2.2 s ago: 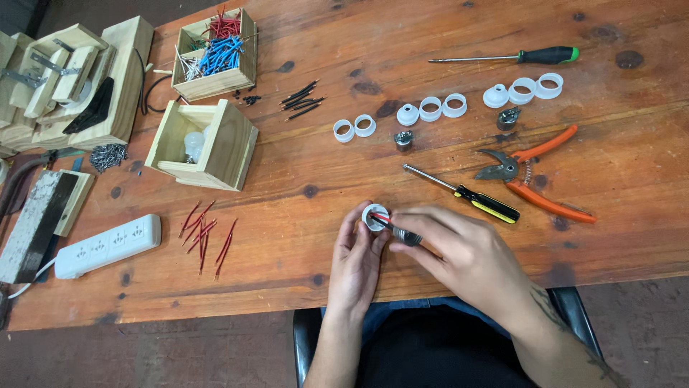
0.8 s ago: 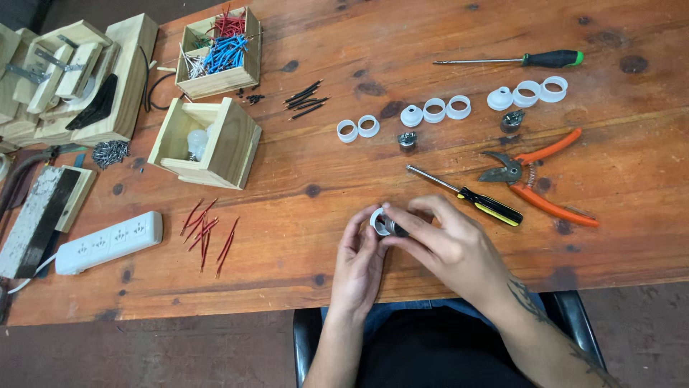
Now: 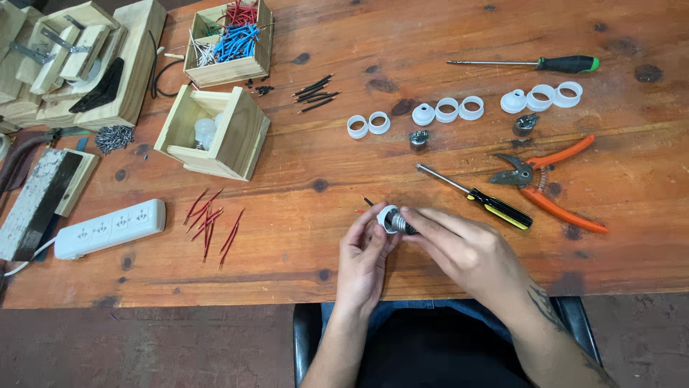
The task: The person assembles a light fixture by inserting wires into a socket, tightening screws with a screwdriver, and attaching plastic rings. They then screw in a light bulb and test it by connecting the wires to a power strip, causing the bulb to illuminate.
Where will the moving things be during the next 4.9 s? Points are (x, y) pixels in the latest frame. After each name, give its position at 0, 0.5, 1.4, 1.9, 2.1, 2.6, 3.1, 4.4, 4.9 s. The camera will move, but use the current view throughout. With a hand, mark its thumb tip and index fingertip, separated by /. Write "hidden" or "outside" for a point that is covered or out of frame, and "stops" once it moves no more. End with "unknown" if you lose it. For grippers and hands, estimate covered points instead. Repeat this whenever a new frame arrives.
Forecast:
white plastic socket cap: (386, 219) (388, 221) (384, 221) (387, 221) (386, 221) (391, 226) (392, 228) stops
metal socket core with red and black wires: (399, 222) (400, 224) (397, 224) (399, 224) (399, 223) (407, 225) (404, 229) (414, 235) (408, 234)
left hand: (381, 223)/(383, 202) (385, 225)/(384, 203) (377, 224)/(379, 204) (387, 227)/(383, 205) (388, 229)/(381, 208) (386, 228)/(385, 210) (395, 238)/(388, 210) (394, 250)/(391, 220) (397, 241)/(390, 220)
right hand: (412, 235)/(401, 217) (420, 237)/(403, 217) (405, 238)/(394, 214) (408, 236)/(398, 225) (411, 234)/(400, 225) (413, 232)/(406, 208) (413, 239)/(401, 220) (414, 248)/(418, 222) (411, 239)/(403, 224)

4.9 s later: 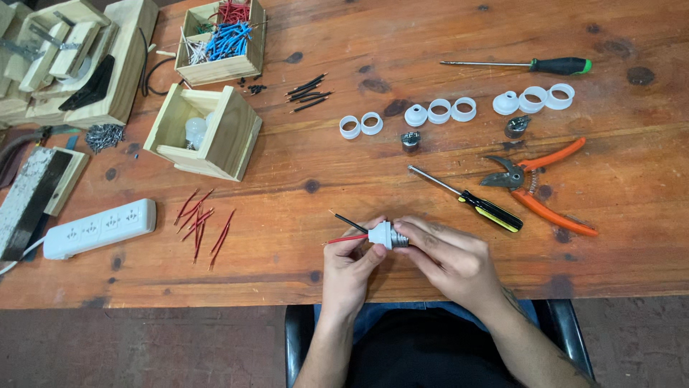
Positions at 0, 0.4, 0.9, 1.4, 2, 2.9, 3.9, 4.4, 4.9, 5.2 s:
white plastic socket cap: (380, 234) (377, 241) (363, 238) (338, 231) (320, 229) (366, 241) (370, 245) (373, 242) (341, 231) (347, 237)
metal socket core with red and black wires: (398, 237) (398, 244) (383, 236) (356, 228) (336, 221) (380, 236) (390, 244) (393, 241) (356, 224) (362, 228)
white plastic threaded ring: (350, 126) (350, 126) (350, 126) (347, 128) (349, 183) (390, 236) (404, 243) (406, 240) (414, 222) (401, 224)
left hand: (388, 244)/(381, 222) (385, 252)/(381, 232) (364, 251)/(365, 221) (338, 242)/(337, 217) (320, 239)/(318, 215) (369, 251)/(366, 223) (370, 257)/(377, 229) (376, 250)/(380, 228) (338, 240)/(336, 221) (346, 247)/(345, 223)
right hand: (400, 242)/(392, 228) (399, 252)/(393, 232) (397, 266)/(399, 224) (374, 161)/(349, 132) (348, 198)/(338, 177) (387, 256)/(382, 224) (392, 259)/(376, 231) (394, 258)/(380, 230) (404, 241)/(399, 219) (402, 242)/(392, 215)

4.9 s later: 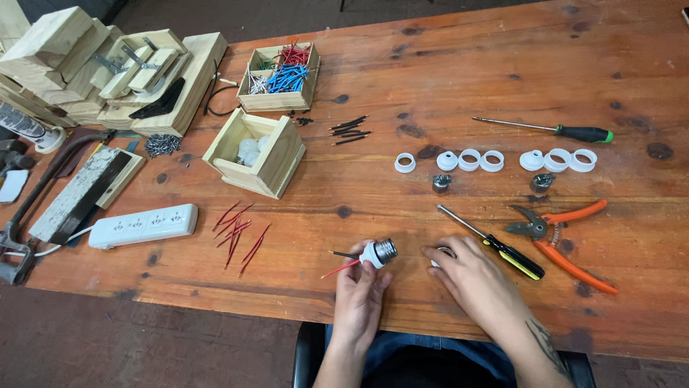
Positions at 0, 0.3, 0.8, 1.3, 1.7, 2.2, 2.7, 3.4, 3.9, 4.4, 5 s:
white plastic socket cap: (370, 255) (377, 260) (394, 267) (402, 269) (399, 266) (401, 266) (393, 264) (402, 271) (404, 278) (399, 274) (388, 266)
metal socket core with red and black wires: (385, 250) (392, 254) (408, 265) (424, 269) (425, 268) (425, 267) (418, 267) (428, 268) (432, 277) (428, 275) (414, 268)
white plastic threaded ring: (440, 255) (433, 253) (420, 262) (419, 269) (416, 269) (417, 267) (409, 265) (418, 270) (421, 277) (417, 274) (405, 267)
left hand: (368, 263)/(366, 246) (377, 269)/(375, 248) (396, 277)/(393, 252) (405, 281)/(406, 255) (401, 277)/(404, 258) (405, 275)/(405, 252) (397, 273)/(396, 253) (408, 281)/(406, 253) (409, 290)/(407, 261) (403, 286)/(402, 259) (388, 279)/(390, 254)
right hand: (429, 273)/(426, 251) (432, 269)/(426, 243) (425, 280)/(417, 257) (423, 282)/(415, 257) (427, 284)/(413, 272) (420, 286)/(419, 250) (413, 282)/(411, 251) (425, 270)/(419, 258) (422, 275)/(426, 280) (417, 290)/(420, 262) (407, 289)/(413, 248)

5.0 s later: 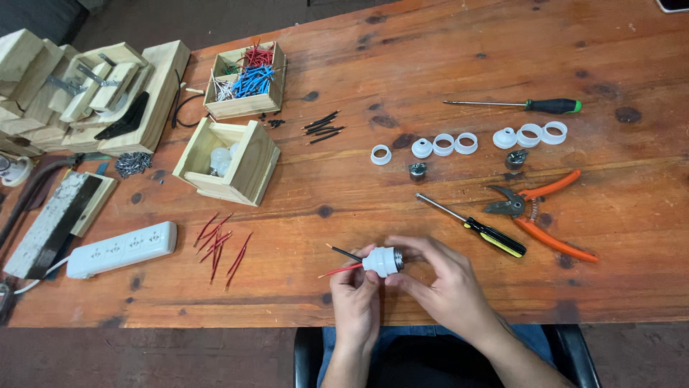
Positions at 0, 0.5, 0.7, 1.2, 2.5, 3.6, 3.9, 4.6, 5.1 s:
white plastic socket cap: (370, 262) (367, 268) (367, 268) (364, 264) (350, 258) (376, 265) stops
metal socket core with red and black wires: (396, 261) (393, 267) (394, 269) (392, 263) (375, 253) (403, 264) stops
white plastic threaded ring: (385, 261) (382, 267) (384, 269) (380, 263) (365, 255) (393, 264) stops
white plastic flared ring: (381, 154) (381, 154) (381, 154) (381, 154) (388, 208) (412, 263) stops
left hand: (371, 275)/(371, 249) (383, 284)/(370, 252) (383, 283)/(371, 254) (383, 281)/(370, 248) (360, 266)/(355, 245) (387, 275)/(382, 249) stops
right hand: (386, 284)/(389, 242) (400, 281)/(395, 275) (399, 282)/(398, 277) (397, 296)/(399, 247) (388, 224)/(402, 217) (410, 287)/(417, 252) (409, 283)/(404, 237) (416, 280)/(405, 254) (425, 282)/(411, 222)

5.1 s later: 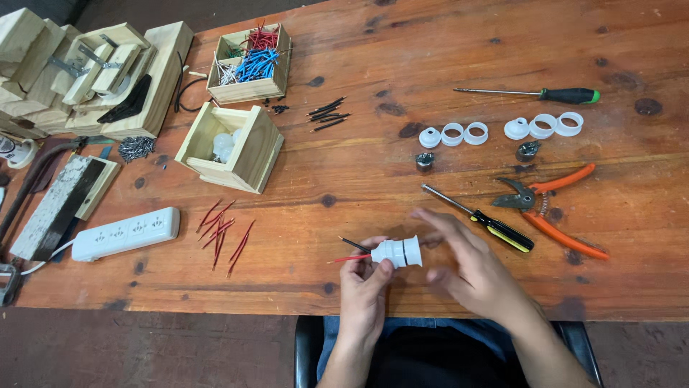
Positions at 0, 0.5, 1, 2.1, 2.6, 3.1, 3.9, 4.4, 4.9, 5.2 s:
white plastic socket cap: (379, 254) (378, 254) (383, 256) (368, 251) (375, 253) (374, 250) (405, 243) (395, 224) (400, 225) (382, 232)
metal socket core with red and black wires: (404, 253) hidden hidden hidden hidden hidden (418, 230) (398, 203) (404, 204) hidden
white plastic threaded ring: (396, 253) (393, 252) (397, 254) (383, 252) (389, 254) (388, 250) (410, 238) (397, 216) (402, 218) (380, 223)
white plastic flared ring: (412, 251) (409, 251) (413, 252) (400, 255) (406, 257) (405, 250) (418, 231) (396, 202) (403, 203) (371, 206)
left hand: (391, 261)/(385, 240) (390, 262)/(381, 239) (396, 266)/(386, 240) (374, 260)/(372, 238) (381, 264)/(379, 238) (382, 262)/(377, 235) (417, 264)/(400, 219) (417, 230)/(410, 229) (415, 238)/(422, 219) (380, 231)/(399, 212)
right hand: (430, 275)/(417, 213) (419, 259)/(407, 230) (412, 267)/(411, 218) (409, 267)/(395, 251) (407, 274)/(403, 242) (405, 271)/(404, 233) (403, 252)/(410, 219) (387, 221)/(380, 195) (388, 222)/(389, 197) (369, 193)/(363, 189)

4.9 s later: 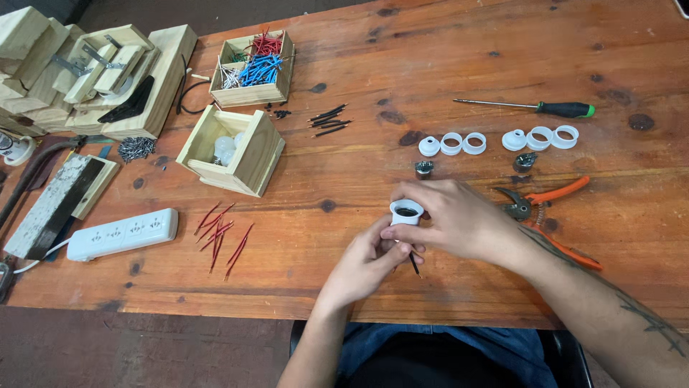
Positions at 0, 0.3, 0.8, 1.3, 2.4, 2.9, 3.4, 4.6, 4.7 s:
white plastic socket cap: (402, 233) (383, 239) (346, 196) (347, 200) hidden hidden hidden hidden hidden
white plastic threaded ring: (404, 225) (382, 230) (350, 186) (351, 191) (360, 238) (367, 258) (376, 260) (395, 261) (398, 264)
white plastic flared ring: (406, 211) (379, 215) (355, 177) (356, 182) (368, 231) (372, 245) (383, 251) (401, 252) (404, 254)
white light bulb: (225, 148) (225, 148) (225, 148) hidden (382, 220) (386, 226) (390, 228) (405, 232) (409, 234)
left hand: (416, 245)/(423, 227) (381, 238)/(400, 219) (346, 185)/(363, 192) (347, 191)/(361, 207) (395, 237)/(372, 235) (398, 250)/(381, 253) (406, 253)/(400, 239) (427, 258)/(409, 269) (430, 261)/(408, 272)
right hand: (390, 229)/(391, 205) (373, 200)/(366, 196) (225, 143)/(223, 136) (233, 162)/(226, 170) (387, 246)/(364, 209) (398, 270)/(353, 201) (368, 239)/(425, 215) (416, 252)/(386, 231) (400, 250)/(423, 232)

